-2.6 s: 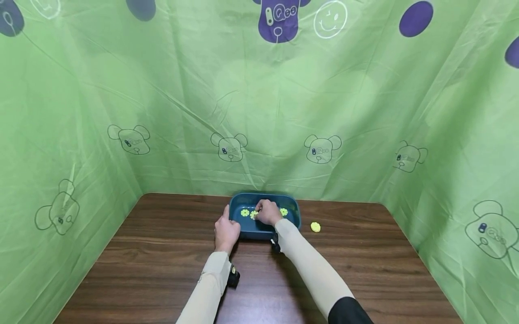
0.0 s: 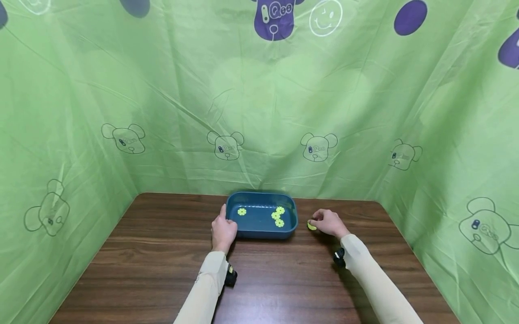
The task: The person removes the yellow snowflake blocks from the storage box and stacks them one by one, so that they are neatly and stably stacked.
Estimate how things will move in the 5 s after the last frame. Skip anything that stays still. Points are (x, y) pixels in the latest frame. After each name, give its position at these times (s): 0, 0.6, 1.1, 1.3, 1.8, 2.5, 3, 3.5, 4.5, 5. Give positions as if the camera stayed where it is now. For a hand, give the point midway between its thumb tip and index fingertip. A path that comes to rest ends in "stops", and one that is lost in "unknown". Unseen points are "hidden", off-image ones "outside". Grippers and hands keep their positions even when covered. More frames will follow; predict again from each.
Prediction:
right hand: (311, 222) (309, 227) (309, 228) (308, 227) (297, 203) (245, 209) (238, 214) (238, 215) (244, 219) (242, 218)

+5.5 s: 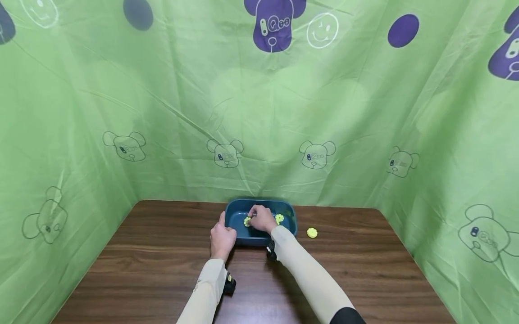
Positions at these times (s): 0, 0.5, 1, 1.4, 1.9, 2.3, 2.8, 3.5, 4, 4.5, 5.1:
yellow snowflake block: (248, 221) (274, 204) (306, 219) (312, 228) stops
right hand: (247, 221) (274, 203) (306, 218) (313, 226) (313, 228) (312, 230) (313, 231) (306, 217) (274, 207) (268, 221) (273, 225)

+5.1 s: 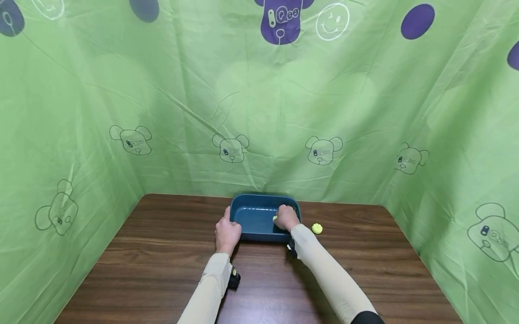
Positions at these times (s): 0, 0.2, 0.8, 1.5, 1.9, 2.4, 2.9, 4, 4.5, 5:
yellow snowflake block: (275, 219) (275, 219) (275, 218) (272, 218) (273, 217) (296, 200) (316, 215) (317, 227) stops
right hand: (278, 221) (277, 222) (274, 220) (271, 220) (273, 215) (297, 199) (318, 213) (319, 225) stops

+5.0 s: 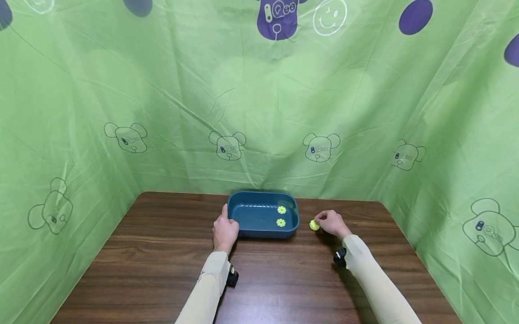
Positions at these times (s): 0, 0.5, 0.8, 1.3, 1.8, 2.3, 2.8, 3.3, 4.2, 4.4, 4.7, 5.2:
yellow snowflake block: (281, 210) (281, 210) (281, 210) (281, 210) (279, 210) (277, 211) (274, 212) (274, 214) (273, 216) (271, 217) (286, 204) (312, 213)
right hand: (316, 223) (315, 219) (308, 212) (281, 197) (273, 204) (275, 210) (275, 216) (278, 216) (275, 217) (273, 216) (287, 205) (313, 210)

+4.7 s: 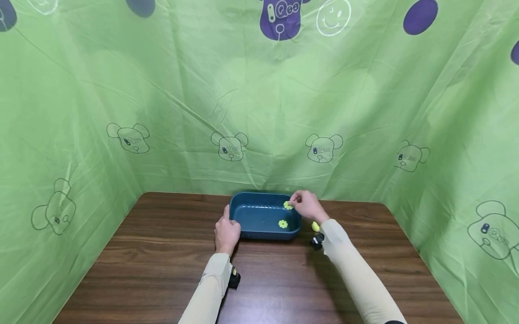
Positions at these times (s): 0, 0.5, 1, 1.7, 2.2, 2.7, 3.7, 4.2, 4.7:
yellow snowflake block: (288, 205) (314, 214) (317, 221) stops
right hand: (289, 205) (316, 211) (320, 220) (322, 225) (320, 225) (320, 224) (281, 206) (274, 218) (280, 222)

